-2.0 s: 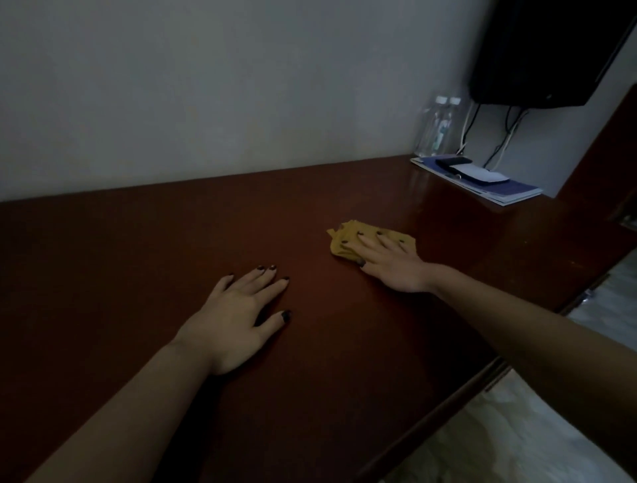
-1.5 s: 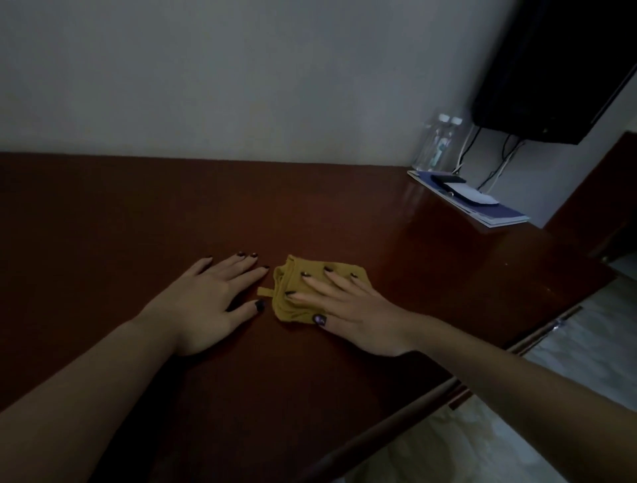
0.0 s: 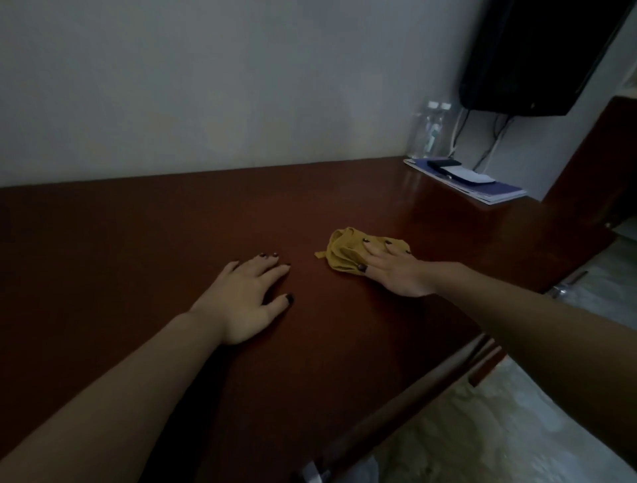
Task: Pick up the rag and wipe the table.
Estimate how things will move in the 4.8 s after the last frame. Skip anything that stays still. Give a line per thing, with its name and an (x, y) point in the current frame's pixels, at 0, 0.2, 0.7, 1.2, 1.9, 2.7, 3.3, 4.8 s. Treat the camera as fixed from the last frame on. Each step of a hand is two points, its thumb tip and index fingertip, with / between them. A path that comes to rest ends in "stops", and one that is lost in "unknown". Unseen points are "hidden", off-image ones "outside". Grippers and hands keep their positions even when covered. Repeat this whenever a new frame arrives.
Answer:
yellow rag: (360, 250) (345, 219) (341, 198) (357, 218) (326, 191) (308, 178) (319, 174) (320, 173)
left hand: (292, 292)/(293, 259) (297, 289)/(295, 257) (320, 262)/(301, 213) (343, 258)/(297, 217) (342, 270)/(296, 221) (340, 264)/(295, 219) (321, 220)/(288, 212) (333, 232)/(290, 191)
right hand: (367, 269)/(358, 256) (338, 235)/(338, 225) (342, 214)/(330, 203) (368, 238)/(345, 220) (331, 211)/(316, 196) (326, 192)/(302, 186) (330, 202)/(313, 186) (324, 189)/(308, 180)

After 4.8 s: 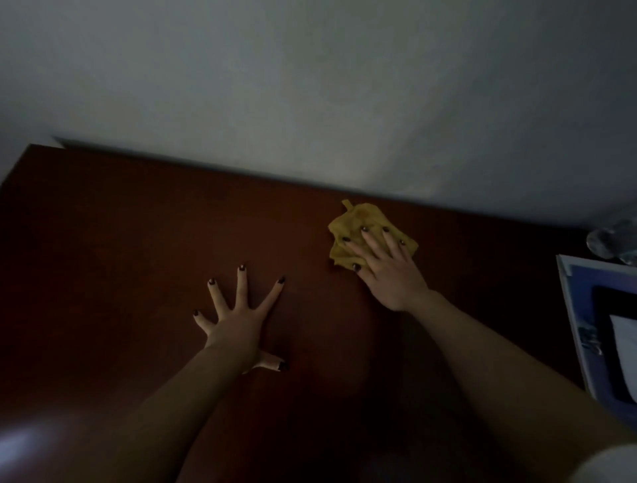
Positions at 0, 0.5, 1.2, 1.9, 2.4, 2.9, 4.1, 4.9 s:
yellow rag: (370, 235) (376, 274) (382, 229) (359, 407) (378, 311) (398, 338) (434, 336) outside
left hand: (288, 369)/(279, 277) (289, 373)/(282, 278) (287, 371)/(282, 277) (310, 407)/(315, 317) (304, 445)/(316, 343) (299, 449)/(300, 348) outside/(305, 400) outside/(306, 402)
right hand: (355, 265)/(347, 237) (364, 313)/(353, 278) (370, 257)/(362, 230) (348, 472)/(338, 420) (370, 344)/(359, 310) (371, 376)/(372, 334) (404, 366)/(409, 328) outside

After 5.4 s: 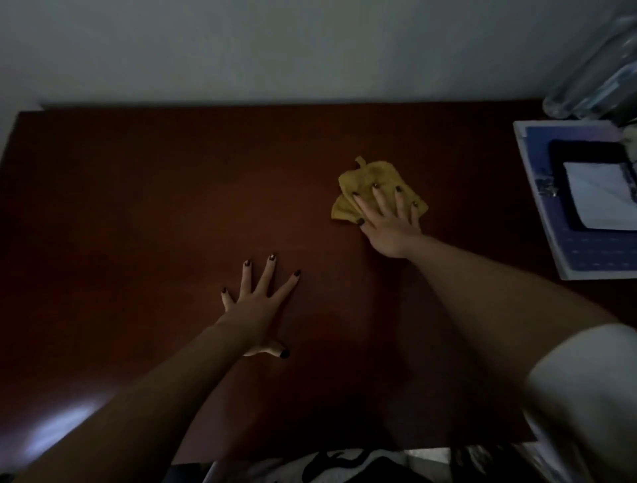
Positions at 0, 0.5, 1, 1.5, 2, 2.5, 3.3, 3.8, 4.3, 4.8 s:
yellow rag: (376, 193) (362, 295) (434, 377) (391, 408) (392, 350) (411, 227) (427, 263) (414, 343) (436, 257) (427, 358)
left hand: (286, 358)/(297, 272) (295, 337)/(300, 279) (287, 384)/(316, 320) (286, 381)/(311, 328) (288, 354)/(304, 310) (327, 355)/(311, 307) (330, 369)/(309, 312) (337, 369)/(316, 313) (338, 414)/(317, 318) (371, 406)/(321, 315)
right hand: (358, 222)/(355, 195) (336, 334)/(335, 295) (421, 412)/(424, 372) (360, 449)/(366, 406) (384, 384)/(375, 351) (409, 259)/(390, 235) (433, 291)/(420, 281) (428, 370)/(427, 374) (446, 278)/(431, 257) (429, 404)/(420, 382)

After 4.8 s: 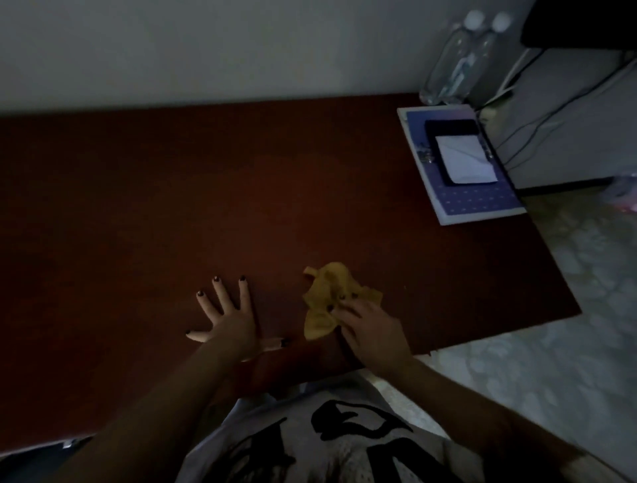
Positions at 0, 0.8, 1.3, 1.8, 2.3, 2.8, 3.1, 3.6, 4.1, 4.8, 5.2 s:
yellow rag: (336, 298) (387, 317) (430, 278) (305, 329) (443, 253) (288, 338) (351, 249) (319, 264) (354, 283) (321, 283) (361, 200)
left hand: (291, 344)/(243, 277) (293, 351)/(244, 277) (289, 349)/(243, 280) (277, 348)/(239, 281) (267, 351)/(240, 280) (270, 346)/(241, 279) (260, 353)/(240, 280) (268, 341)/(239, 279) (281, 310)/(249, 264) (260, 297)/(235, 257) (263, 305)/(242, 257)
right hand: (342, 336)/(333, 319) (379, 360)/(375, 340) (435, 300)/(425, 286) (317, 367)/(309, 354) (450, 265)/(442, 262) (312, 373)/(302, 365) (360, 262)/(347, 259) (324, 288)/(317, 287) (379, 290)/(365, 289) (350, 297)/(328, 310) (384, 213)/(355, 205)

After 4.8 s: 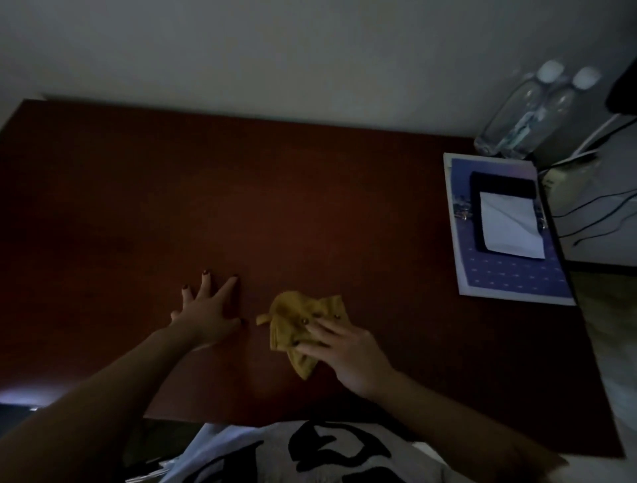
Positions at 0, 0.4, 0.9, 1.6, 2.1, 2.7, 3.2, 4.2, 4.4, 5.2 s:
yellow rag: (304, 326) (376, 246) (349, 333) (379, 212) (375, 300) (371, 195) (388, 284) (355, 244) (364, 241) (361, 165)
left hand: (242, 320)/(233, 272) (242, 330)/(237, 274) (240, 325)/(240, 273) (248, 311)/(240, 268) (316, 281)/(316, 239) (313, 285)/(318, 241) (318, 261)/(322, 225) (326, 258)/(321, 217) (325, 250)/(310, 196) (322, 259)/(308, 194)
right hand: (327, 351)/(303, 357) (397, 267)/(368, 249) (372, 397)/(334, 360) (399, 232)/(369, 212) (397, 346)/(371, 330) (383, 208)/(360, 190) (419, 296)/(387, 294) (373, 259)/(343, 247) (385, 257)/(356, 245) (376, 182)/(352, 169)

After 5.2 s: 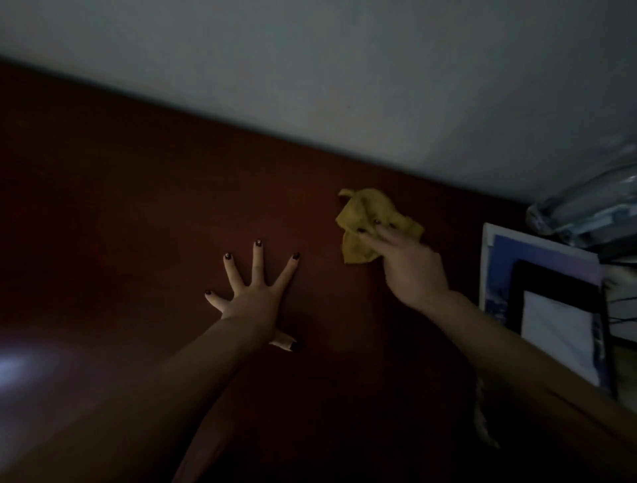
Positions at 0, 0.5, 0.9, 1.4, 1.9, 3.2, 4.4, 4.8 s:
yellow rag: (372, 224) (334, 233) (330, 161) (339, 330) (351, 176) (417, 183) (427, 202) (402, 313)
left hand: (298, 350)/(296, 253) (298, 348)/(291, 251) (297, 350)/(293, 251) (298, 352)/(298, 252) (296, 349)/(293, 251) (299, 353)/(298, 252) (299, 352)/(298, 255) (308, 346)/(295, 287)
right hand: (389, 251)/(360, 226) (350, 257)/(321, 240) (341, 182)/(319, 162) (368, 362)/(335, 349) (366, 195)/(339, 176) (427, 208)/(408, 178) (436, 234)/(417, 200) (413, 355)/(391, 309)

